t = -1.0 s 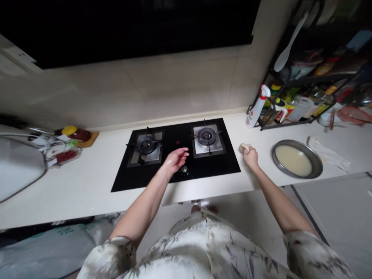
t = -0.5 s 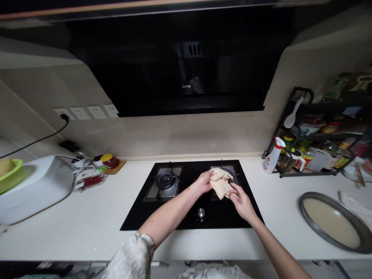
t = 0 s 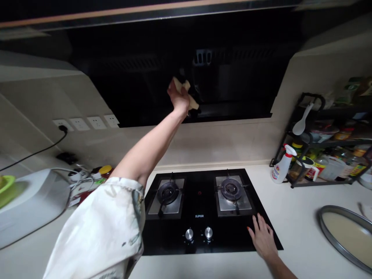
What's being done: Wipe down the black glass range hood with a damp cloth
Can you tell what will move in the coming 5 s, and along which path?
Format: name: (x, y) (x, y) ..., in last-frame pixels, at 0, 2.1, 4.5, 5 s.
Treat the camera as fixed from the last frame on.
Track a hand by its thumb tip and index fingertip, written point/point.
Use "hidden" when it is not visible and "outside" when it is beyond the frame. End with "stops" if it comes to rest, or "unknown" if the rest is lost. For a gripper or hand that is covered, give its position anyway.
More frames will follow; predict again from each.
beige cleaning cloth: (185, 91) (203, 69) (144, 65) (154, 72)
left hand: (185, 87)/(175, 78) (202, 65)/(196, 59) (156, 79)/(150, 63) (160, 80)/(153, 64)

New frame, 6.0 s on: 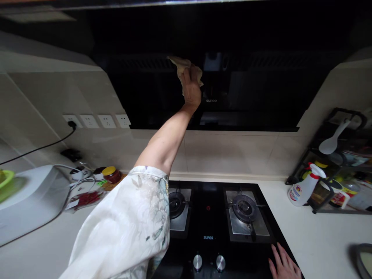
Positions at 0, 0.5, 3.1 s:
beige cleaning cloth: (185, 70) (197, 74) hidden
left hand: (193, 81)/(193, 64) (207, 86)/(202, 68) unknown

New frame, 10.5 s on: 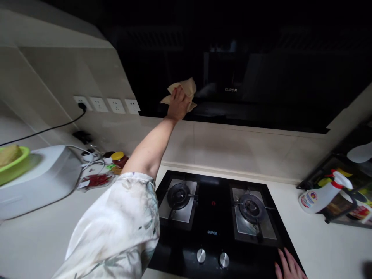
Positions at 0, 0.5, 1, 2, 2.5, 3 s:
beige cleaning cloth: (183, 91) (175, 82) (165, 72) (185, 105) stops

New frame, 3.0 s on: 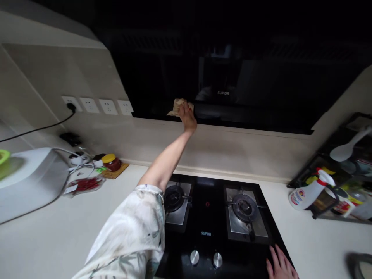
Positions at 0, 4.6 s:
beige cleaning cloth: (179, 108) (201, 117)
left hand: (192, 107)/(187, 100) (210, 127)/(206, 115)

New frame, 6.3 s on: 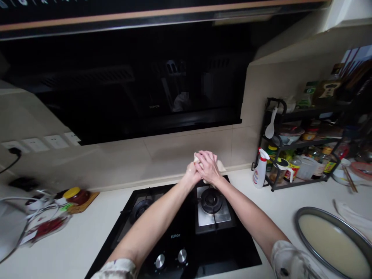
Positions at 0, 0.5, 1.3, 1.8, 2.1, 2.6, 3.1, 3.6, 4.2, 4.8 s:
beige cleaning cloth: (208, 161) (229, 135) (260, 110) (240, 114) (235, 121) (233, 122) (246, 117) (239, 109) stops
left hand: (202, 157)/(204, 154) (180, 139)/(175, 130) (164, 140)/(161, 126) (163, 142)/(162, 126) (164, 144)/(163, 126) (162, 144)/(163, 126) stops
right hand: (195, 163)/(194, 154) (229, 131)/(230, 131) (258, 108)/(257, 107) (241, 116)/(239, 115) (237, 120)/(234, 118) (225, 123)/(222, 120) (249, 105)/(245, 107) (237, 112)/(235, 110) (237, 115)/(235, 107) (237, 116)/(236, 107)

